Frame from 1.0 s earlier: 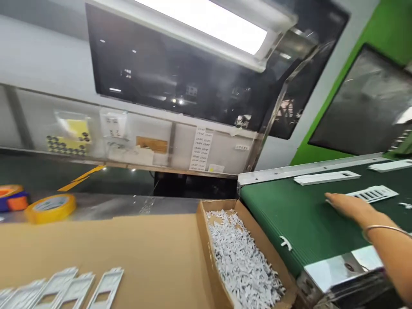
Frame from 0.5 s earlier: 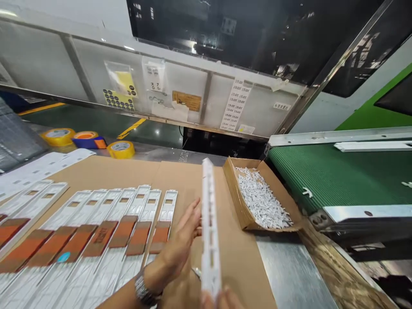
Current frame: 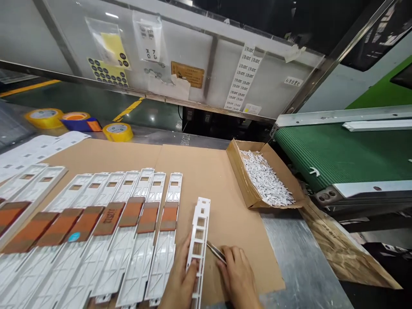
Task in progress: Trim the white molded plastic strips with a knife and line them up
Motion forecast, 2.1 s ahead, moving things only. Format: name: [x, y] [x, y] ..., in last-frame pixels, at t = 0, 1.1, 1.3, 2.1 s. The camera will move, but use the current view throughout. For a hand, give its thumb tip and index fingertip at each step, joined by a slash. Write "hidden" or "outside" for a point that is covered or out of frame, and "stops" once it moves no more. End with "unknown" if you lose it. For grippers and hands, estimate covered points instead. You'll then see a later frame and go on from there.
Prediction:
small trimming knife: [218, 253] [218, 232] stops
right hand: [222, 257]/[222, 250] [221, 231]/[221, 234] [218, 231]/[223, 241] [218, 230]/[223, 241]

